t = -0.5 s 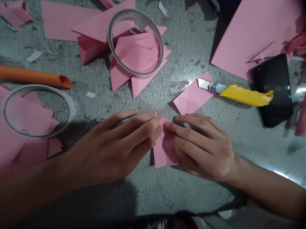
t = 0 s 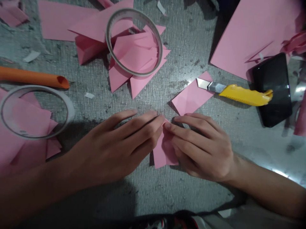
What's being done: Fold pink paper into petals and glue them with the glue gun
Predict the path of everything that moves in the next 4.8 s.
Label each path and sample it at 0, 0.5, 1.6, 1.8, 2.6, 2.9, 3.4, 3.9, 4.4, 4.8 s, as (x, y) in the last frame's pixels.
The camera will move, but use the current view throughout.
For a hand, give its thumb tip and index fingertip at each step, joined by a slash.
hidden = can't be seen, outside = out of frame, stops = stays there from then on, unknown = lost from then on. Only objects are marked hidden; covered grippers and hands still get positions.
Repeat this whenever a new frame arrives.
folded pink paper petal: (164, 146) (164, 146) (165, 146) (167, 146) (164, 136) (161, 137) (161, 136) (161, 137) stops
left hand: (146, 140)/(164, 135) (145, 140)/(164, 134) (146, 142)/(165, 133) (149, 144)/(164, 129) (156, 182)/(147, 170) (146, 146)/(146, 141) (145, 137)/(151, 127) (148, 144)/(158, 137) (153, 148)/(162, 134) (151, 148)/(161, 135)
right hand: (178, 145)/(170, 145) (178, 145)/(170, 145) (173, 141)/(175, 145) (175, 142)/(177, 145) (166, 153)/(165, 148) (167, 158)/(160, 152) (167, 156)/(161, 154) (166, 156)/(161, 154) (166, 154)/(162, 153) (170, 156)/(162, 153)

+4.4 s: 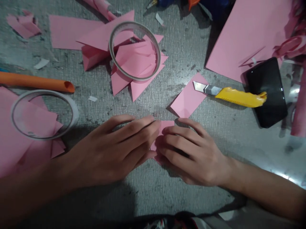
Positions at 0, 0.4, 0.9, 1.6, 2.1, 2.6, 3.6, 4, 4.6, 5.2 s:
left hand: (152, 148)/(161, 134) (150, 148)/(160, 136) (147, 147)/(158, 138) (156, 155)/(159, 138) (155, 154)/(160, 137) (153, 150)/(160, 137) (153, 148)/(163, 132) (153, 147)/(162, 138) (148, 148)/(159, 139) (145, 158)/(155, 142)
right hand: (165, 154)/(162, 153) (169, 155)/(161, 153) (170, 155)/(161, 152) (171, 155)/(162, 153) (169, 155)/(162, 154) (170, 155)/(162, 152) (169, 154)/(161, 152) (171, 154)/(162, 153) stops

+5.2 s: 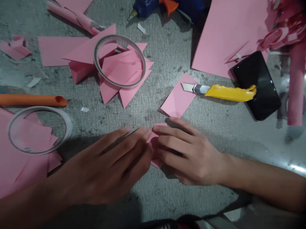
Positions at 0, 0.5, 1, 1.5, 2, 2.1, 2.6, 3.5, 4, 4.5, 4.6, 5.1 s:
left hand: (140, 164)/(150, 147) (137, 159)/(150, 148) (143, 152)/(153, 142) (144, 147)/(151, 137) (138, 152)/(155, 142) (139, 151)/(156, 141) (143, 152)/(154, 140) (143, 151)/(153, 138) stops
right hand: (167, 158)/(156, 155) (167, 152)/(163, 149) (169, 141)/(163, 136) (168, 141)/(162, 137) (170, 140)/(163, 138) (170, 140)/(163, 137) (167, 143)/(159, 134) (167, 147)/(157, 137) (166, 152)/(159, 146) (166, 146)/(157, 138) (166, 148)/(158, 142) (168, 145)/(156, 136)

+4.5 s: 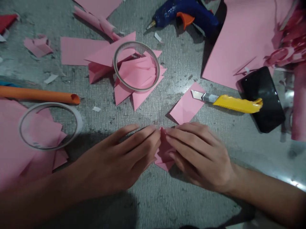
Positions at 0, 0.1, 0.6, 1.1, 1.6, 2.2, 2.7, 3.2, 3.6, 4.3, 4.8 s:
right hand: (173, 152)/(165, 142) (173, 153)/(165, 147) (175, 150)/(165, 141) (166, 158)/(166, 151) (169, 155)/(167, 153) (171, 153)/(166, 153) (169, 154)/(166, 151) (175, 152)/(166, 149) (180, 154)/(171, 155) (179, 154)/(170, 155) (180, 152)/(168, 151)

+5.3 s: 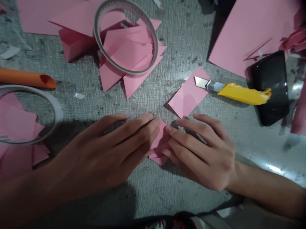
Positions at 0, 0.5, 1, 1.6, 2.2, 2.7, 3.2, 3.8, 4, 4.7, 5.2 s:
folded pink paper petal: (160, 143) (160, 143) (160, 130) (161, 131) (165, 141) (161, 136) (154, 146) (157, 153) (159, 150) (155, 136) (125, 95)
left hand: (144, 146)/(161, 139) (142, 142)/(157, 131) (139, 139)/(150, 129) (135, 135)/(142, 132) (126, 140)/(135, 142) (132, 134)/(128, 125) (144, 148)/(150, 147) (146, 153)/(157, 153) (145, 153)/(151, 154) (130, 139)/(138, 139) (104, 110)/(129, 96)
right hand: (167, 148)/(170, 148) (170, 147)/(170, 148) (180, 141)/(169, 137) (183, 139)/(173, 132) (193, 150)/(200, 144) (189, 148)/(186, 153) (181, 147)/(180, 140) (175, 158)/(168, 159) (175, 154)/(168, 154) (179, 143)/(170, 144) (166, 84)/(150, 77)

